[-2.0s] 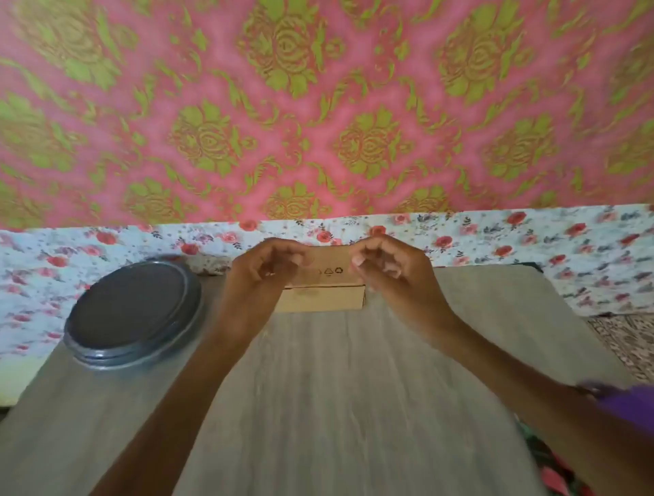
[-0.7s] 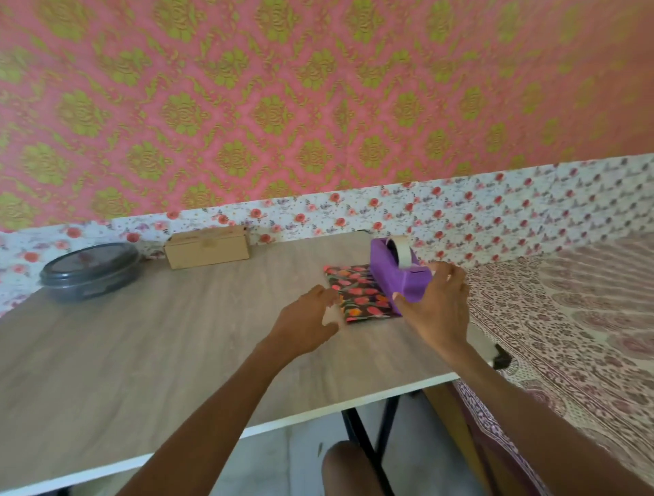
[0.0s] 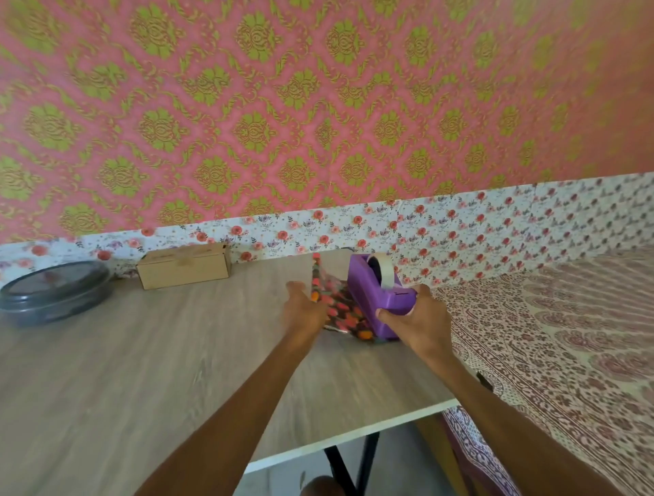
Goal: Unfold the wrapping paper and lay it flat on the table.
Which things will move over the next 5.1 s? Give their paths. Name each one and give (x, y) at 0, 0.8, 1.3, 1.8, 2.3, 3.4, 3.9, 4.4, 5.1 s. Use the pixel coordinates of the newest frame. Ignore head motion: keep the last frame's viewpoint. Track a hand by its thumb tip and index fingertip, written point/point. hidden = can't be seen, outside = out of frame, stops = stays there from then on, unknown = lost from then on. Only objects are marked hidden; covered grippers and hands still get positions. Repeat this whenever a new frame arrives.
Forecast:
tulip-print wrapping paper: (342, 306) (294, 328) (218, 316) (186, 299) (179, 308) (187, 311) (193, 316) (212, 295) (188, 287)
purple tape dispenser: (378, 295) (364, 296) (367, 306) stops
left hand: (327, 297)/(305, 287) (242, 319)/(253, 315) (139, 296)/(154, 296) (180, 301)/(155, 274) (160, 290)/(164, 257) (140, 264)/(162, 252) (161, 255)/(180, 261) (128, 252)/(151, 250) (113, 287)/(144, 271)
right hand: (376, 312)/(407, 297) (356, 318)/(383, 283) (228, 324)/(234, 343) (185, 269)/(166, 295) (137, 259)/(144, 275) (182, 253)/(172, 255) (164, 251)/(163, 251) (196, 249)/(191, 244) (200, 247)/(194, 248)

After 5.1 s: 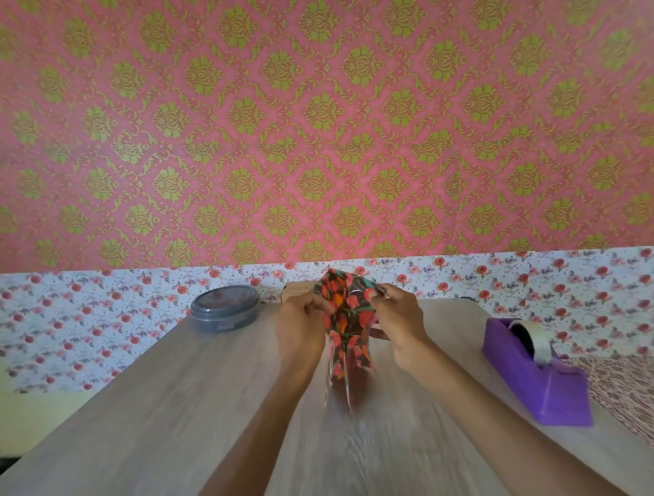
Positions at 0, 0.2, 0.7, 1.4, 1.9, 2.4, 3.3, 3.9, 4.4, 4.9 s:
tulip-print wrapping paper: (347, 322) (344, 331) (337, 329) (348, 316) (336, 340) (359, 372) (354, 383) (353, 393) (344, 382) (350, 374)
left hand: (308, 316)/(334, 307) (333, 309)/(341, 298) (338, 312)/(315, 284) (287, 322)/(291, 282) (257, 300)/(275, 289) (300, 349)/(311, 329) (355, 393)/(354, 383) (324, 346)/(326, 349) (278, 334)/(288, 333) (286, 306)/(279, 307)
right hand: (371, 290)/(368, 290) (347, 298)/(357, 291) (352, 313)/(348, 311) (421, 304)/(415, 310) (422, 315)/(410, 316) (418, 349)/(413, 350) (392, 369)/(368, 375) (382, 355)/(367, 357) (410, 333)/(396, 319) (391, 312)/(387, 313)

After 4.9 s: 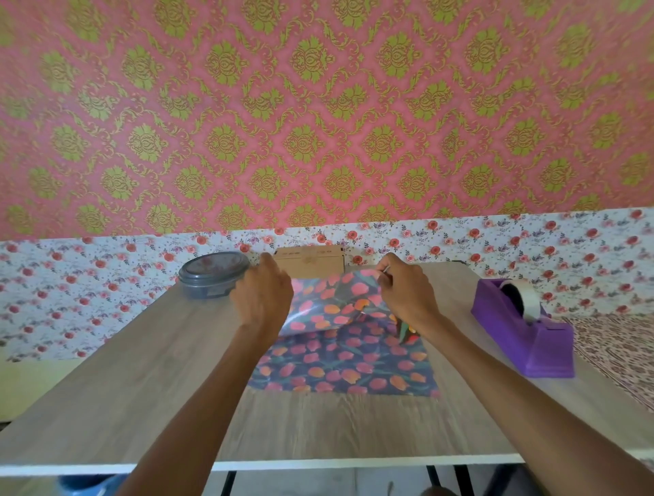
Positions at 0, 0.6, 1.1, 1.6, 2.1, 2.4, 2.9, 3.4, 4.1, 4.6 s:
tulip-print wrapping paper: (342, 334) (338, 332) (334, 353) (335, 338) (332, 354) (330, 353) (328, 345) (335, 343) (345, 370) (335, 366)
left hand: (276, 269)/(268, 270) (338, 373)/(324, 340) (325, 380)/(324, 353) (322, 355)/(313, 332) (327, 375)/(312, 342) (330, 393)/(319, 351) (330, 396)/(327, 380) (323, 376)/(321, 374) (336, 409)/(332, 363) (292, 313)/(277, 305)
right hand: (384, 274)/(380, 275) (359, 300)/(371, 250) (351, 321)/(381, 273) (355, 337)/(359, 320) (351, 336)/(371, 327) (348, 350)/(350, 332) (357, 360)/(356, 351) (375, 383)/(386, 376) (359, 338)/(356, 336) (351, 344)/(347, 326)

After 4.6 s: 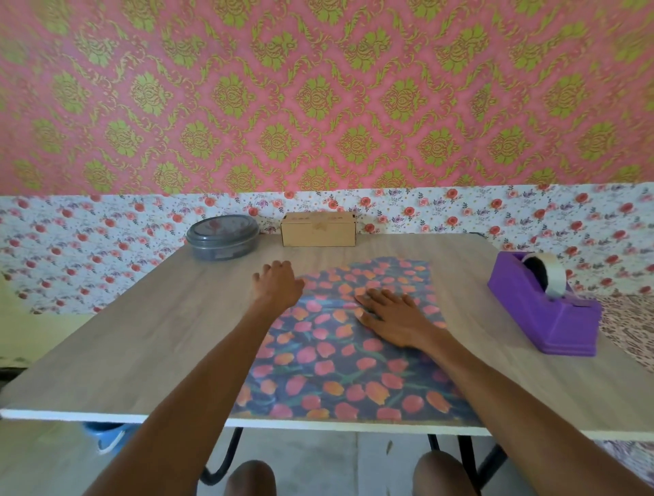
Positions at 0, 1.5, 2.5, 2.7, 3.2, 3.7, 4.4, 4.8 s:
left hand: (301, 279)/(286, 270) (324, 309)/(322, 291) (264, 271)/(267, 273) (260, 270)/(263, 272) (262, 264)/(262, 267) (263, 280)/(261, 275) (261, 267)/(259, 263) (298, 296)/(304, 286)
right hand: (360, 312)/(357, 294) (347, 316)/(355, 289) (326, 294)/(329, 275) (324, 293)/(327, 273) (329, 294)/(329, 277) (266, 341)/(266, 306) (263, 342)/(259, 304) (352, 297)/(341, 300)

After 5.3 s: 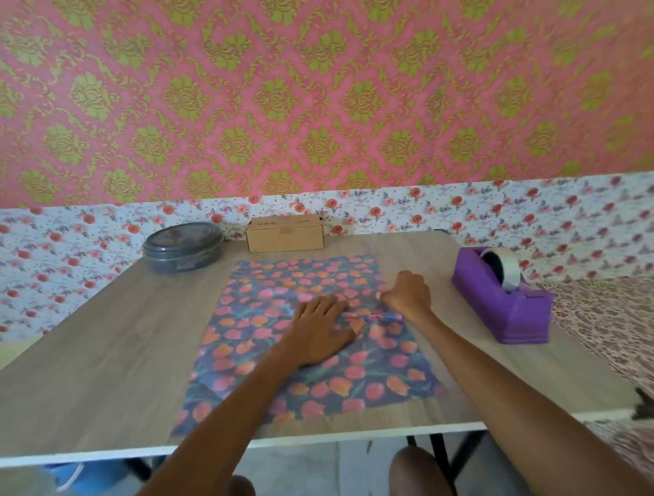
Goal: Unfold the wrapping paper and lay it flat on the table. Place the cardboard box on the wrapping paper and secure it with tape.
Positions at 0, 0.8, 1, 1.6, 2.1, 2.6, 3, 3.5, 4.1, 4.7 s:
brown cardboard box: (285, 233) (285, 233) (285, 233) (285, 233) (285, 233) (291, 229) (299, 258) (302, 270) (299, 274) (303, 287)
left hand: (356, 329)/(346, 302) (359, 337)/(356, 306) (330, 326)/(321, 303) (275, 333)/(272, 318) (260, 248)/(242, 241) (263, 218)/(252, 232) (256, 243)/(249, 256) (233, 263)/(237, 253) (240, 252)/(243, 253) (227, 257)/(227, 248)
right hand: (380, 296)/(396, 290) (380, 286)/(395, 279) (361, 299)/(374, 284) (347, 332)/(357, 323) (311, 246)/(326, 242) (321, 210)/(327, 224) (343, 240)/(344, 257) (314, 254)/(345, 230) (322, 280)/(327, 243) (348, 245)/(327, 219)

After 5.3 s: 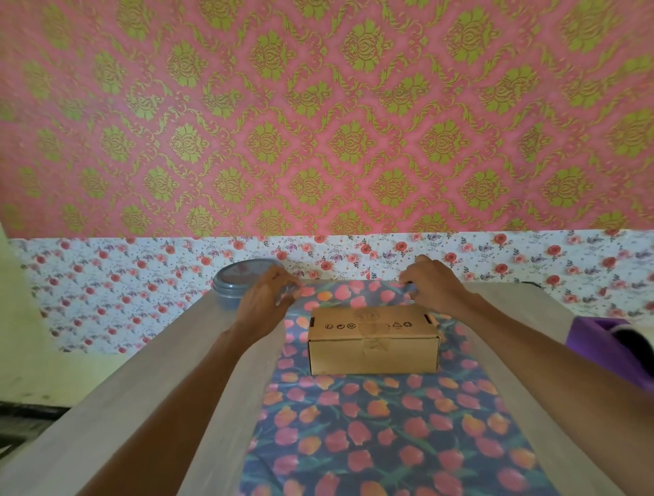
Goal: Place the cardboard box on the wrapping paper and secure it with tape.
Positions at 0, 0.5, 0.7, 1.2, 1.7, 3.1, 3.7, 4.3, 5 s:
brown cardboard box: (373, 341) (373, 341) (373, 341) (377, 354) (372, 353) (367, 352) stops
tulip-print wrapping paper: (376, 404) (383, 416) (383, 419) (386, 423) (385, 426) (389, 430) (373, 427) (375, 424) (383, 425)
purple tape dispenser: (608, 346) (608, 346) (608, 346) (608, 346) (608, 346) (608, 346) (607, 366) (533, 349) (520, 342)
left hand: (299, 294)/(298, 284) (338, 307)/(350, 304) (338, 313)/(349, 311) (352, 335)/(352, 301) (311, 364)/(343, 322) (424, 352)/(391, 324) (427, 360)/(389, 331) (420, 360)/(391, 336) (406, 360)/(387, 329)
right hand: (420, 292)/(407, 290) (430, 307)/(414, 306) (437, 314)/(412, 312) (441, 329)/(430, 331) (409, 361)/(417, 322) (508, 384)/(500, 386) outside (526, 356)/(563, 360) (534, 355)/(544, 350)

